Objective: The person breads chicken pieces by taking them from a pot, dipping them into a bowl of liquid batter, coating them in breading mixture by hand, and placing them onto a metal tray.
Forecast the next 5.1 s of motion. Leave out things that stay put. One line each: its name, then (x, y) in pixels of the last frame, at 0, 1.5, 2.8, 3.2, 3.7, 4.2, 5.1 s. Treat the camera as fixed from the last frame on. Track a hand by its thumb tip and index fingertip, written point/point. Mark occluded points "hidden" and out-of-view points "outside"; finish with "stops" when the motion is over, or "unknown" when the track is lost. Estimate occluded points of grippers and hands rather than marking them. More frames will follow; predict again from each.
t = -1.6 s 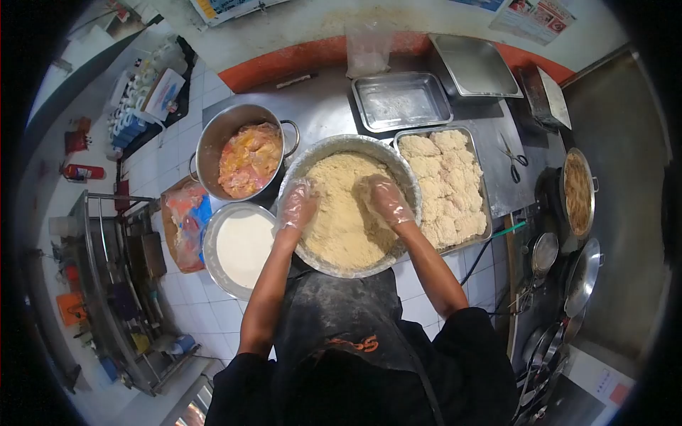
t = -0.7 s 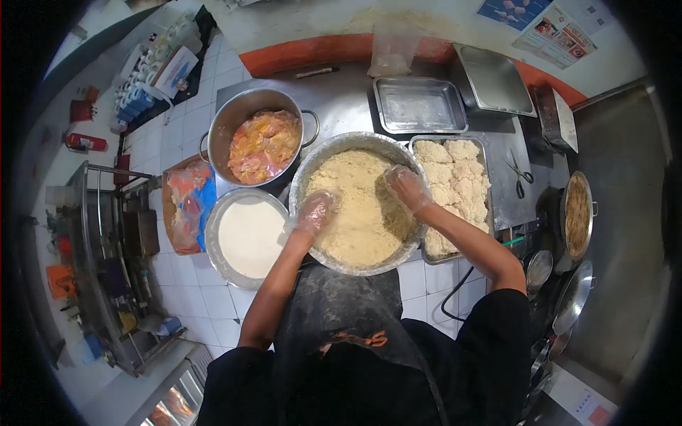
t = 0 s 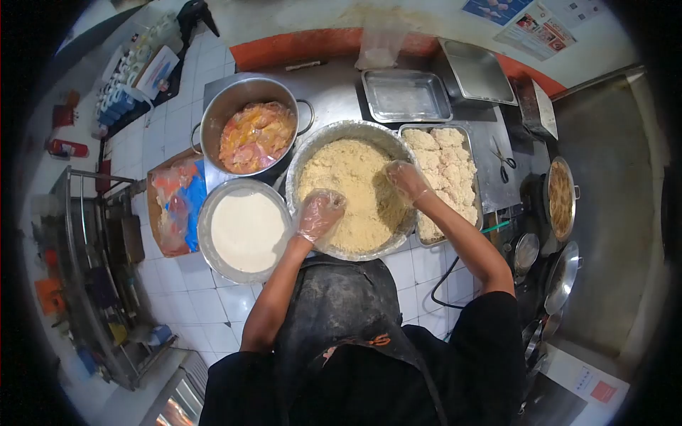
chicken piece: hidden hidden hidden hidden (228, 112) (205, 226) (217, 244)
left hand: (344, 205)/(337, 204) (173, 284)/(171, 276) (201, 289)/(190, 276) (204, 281)/(193, 266) (206, 252)/(201, 231) (194, 231)/(208, 219) (214, 246)/(215, 233)
right hand: (391, 177)/(392, 175) (128, 218)/(139, 192) (227, 153)/(233, 147) (224, 145)/(226, 139) (219, 111)/(228, 110) (217, 210)/(233, 207) (232, 238)/(235, 223)

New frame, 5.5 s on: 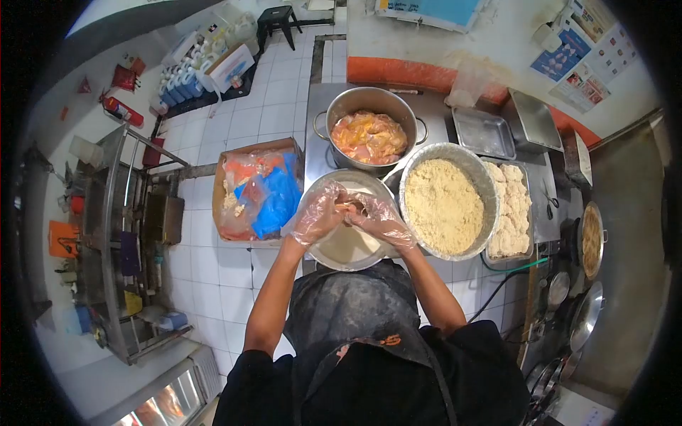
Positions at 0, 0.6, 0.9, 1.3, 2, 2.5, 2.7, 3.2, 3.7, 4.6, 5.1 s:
chicken piece: (347, 207) (338, 210) (347, 210) (347, 213) (346, 205) (333, 214) (332, 209) (343, 209) (346, 214) (346, 216) (463, 174)
left hand: (348, 210)/(342, 196) (331, 201)/(321, 193) (307, 213)/(302, 210) (296, 222)/(293, 217) (299, 227)/(296, 221) (291, 235)/(288, 226) (293, 237)/(290, 228) (301, 242)/(299, 231) (303, 244)/(303, 232) (305, 247)/(305, 235) (360, 232)/(356, 209)
right hand: (350, 211)/(347, 207) (336, 215)/(335, 208) (346, 206)/(348, 204) (361, 208)/(369, 206) (347, 214)/(350, 208) (342, 205)/(356, 208) (339, 202)/(356, 201) (347, 202)/(356, 202) (347, 202)/(353, 206) (345, 209)/(351, 209) (463, 191)/(461, 176)

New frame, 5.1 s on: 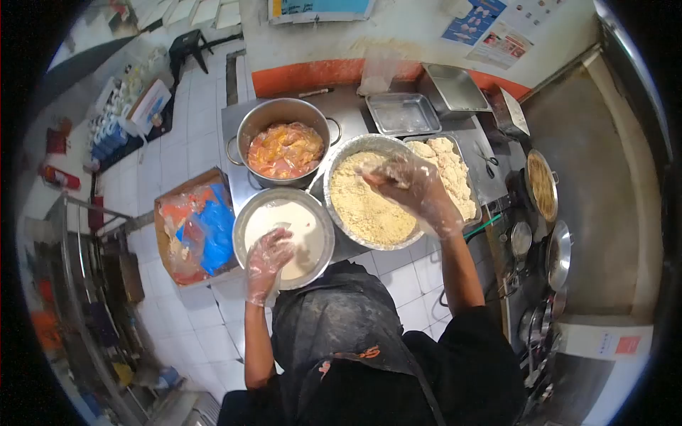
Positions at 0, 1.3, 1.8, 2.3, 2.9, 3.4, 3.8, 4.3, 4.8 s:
chicken piece: (372, 171) (377, 218) (364, 205) (351, 192) (364, 188) (375, 184) (384, 181) hidden hidden
left hand: (292, 251)/(282, 229) (369, 182)/(352, 177) (358, 173)/(347, 186) (329, 172)/(322, 163) (355, 190)/(342, 183) (380, 202)/(359, 189) (382, 193)/(371, 179) (391, 206)/(364, 190) (370, 188)/(347, 177)
right hand: (377, 188)/(373, 172) (400, 182)/(397, 182) (405, 169)/(407, 181) (352, 179)/(345, 175) (365, 151)/(358, 161) (387, 182)/(389, 181) (398, 184)/(385, 172) (392, 192)/(402, 183) (389, 176)/(392, 155)

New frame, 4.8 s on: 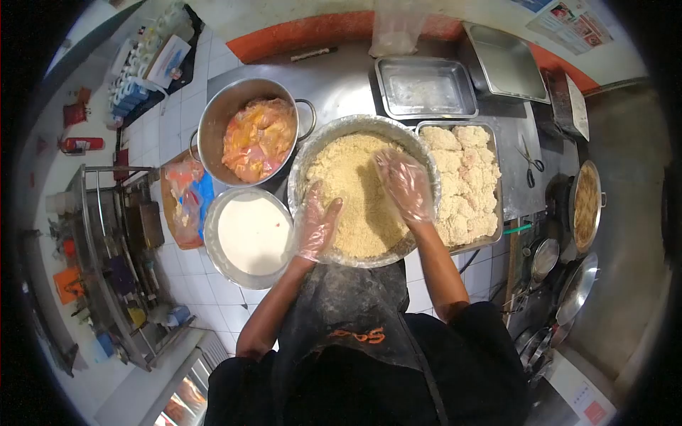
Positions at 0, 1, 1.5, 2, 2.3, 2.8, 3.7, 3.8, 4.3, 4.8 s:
chicken piece: hidden (362, 175) (367, 179) (440, 168) (523, 190) (494, 224) (487, 221) (489, 222) (478, 217) (478, 217)
left hand: (340, 202)/(318, 181) (370, 186)/(352, 157) (369, 188)/(360, 154) (339, 192)/(331, 171) (335, 191)/(332, 177) stops
right hand: (380, 181)/(385, 155) (440, 149)/(413, 138) (388, 176)/(382, 170) (440, 172)/(441, 161) (519, 196)/(519, 185) (491, 222)/(497, 224) (508, 216)/(508, 215) (506, 216)/(505, 215) (489, 207)/(491, 206) (491, 171)/(493, 169)

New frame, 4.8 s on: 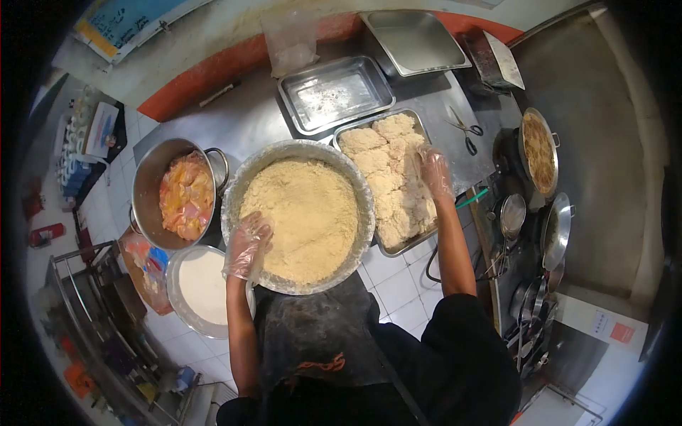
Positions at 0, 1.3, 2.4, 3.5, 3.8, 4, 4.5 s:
chicken piece: hidden hidden (133, 231) (182, 303) (174, 313) stops
left hand: (266, 228)/(261, 215) (182, 333)/(186, 314) (124, 256)/(134, 227) (164, 311)/(161, 301) (166, 321)/(164, 310) (148, 313)/(144, 296) (157, 316)/(162, 303)
right hand: (420, 156)/(423, 153) (169, 237)/(179, 231) (133, 236)/(126, 210) (202, 303)/(199, 287) (178, 318)/(173, 296) (166, 311)/(165, 297) (170, 323)/(170, 302)

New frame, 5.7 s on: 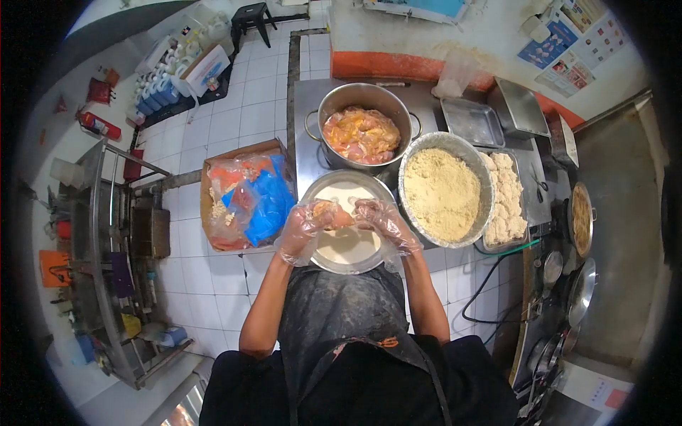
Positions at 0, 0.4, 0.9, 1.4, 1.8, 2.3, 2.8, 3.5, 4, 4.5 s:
chicken piece: (339, 217) (343, 216) (346, 217) (351, 217) (345, 211) (353, 229) (349, 202) (347, 200) (352, 197) (347, 201)
left hand: (331, 216)/(335, 209) (330, 214)/(333, 206) (333, 216)/(330, 212) (335, 219)/(341, 218) (303, 208)/(302, 199) (297, 217)/(297, 210) (302, 222)/(300, 214) (302, 223)/(300, 213) (304, 225)/(302, 218) (308, 228)/(305, 218)
right hand: (362, 212)/(358, 206) (356, 217)/(354, 212) (366, 220)/(369, 210) (365, 213)/(373, 214) (360, 202)/(363, 197) (357, 237)/(353, 230) (365, 202)/(364, 190) (358, 200)/(369, 195) (366, 199)/(374, 187) (359, 198)/(370, 189)

